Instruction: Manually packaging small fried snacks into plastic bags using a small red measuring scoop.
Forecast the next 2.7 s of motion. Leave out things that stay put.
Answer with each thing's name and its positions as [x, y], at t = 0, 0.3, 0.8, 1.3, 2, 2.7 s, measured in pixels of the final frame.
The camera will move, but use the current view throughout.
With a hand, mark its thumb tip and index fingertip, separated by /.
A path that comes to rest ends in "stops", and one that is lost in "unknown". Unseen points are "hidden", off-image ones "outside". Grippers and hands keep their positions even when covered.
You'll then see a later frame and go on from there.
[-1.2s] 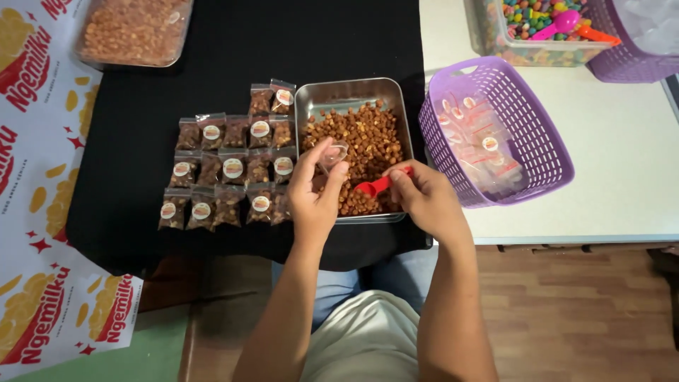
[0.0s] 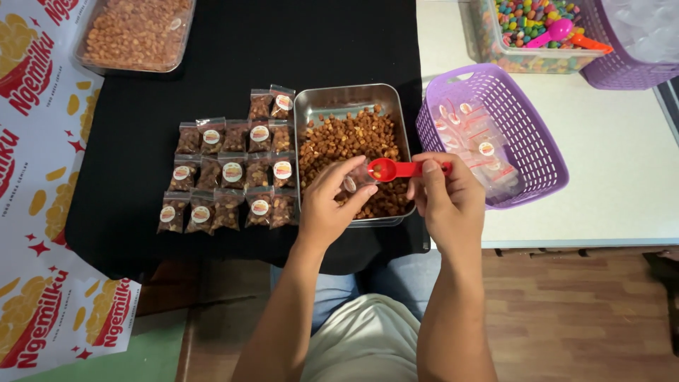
left hand: [376, 188]/[365, 158] [376, 187]/[364, 159] [378, 188]/[366, 162] [376, 188]/[362, 160] [376, 187]/[362, 159] [362, 177]/[347, 152]

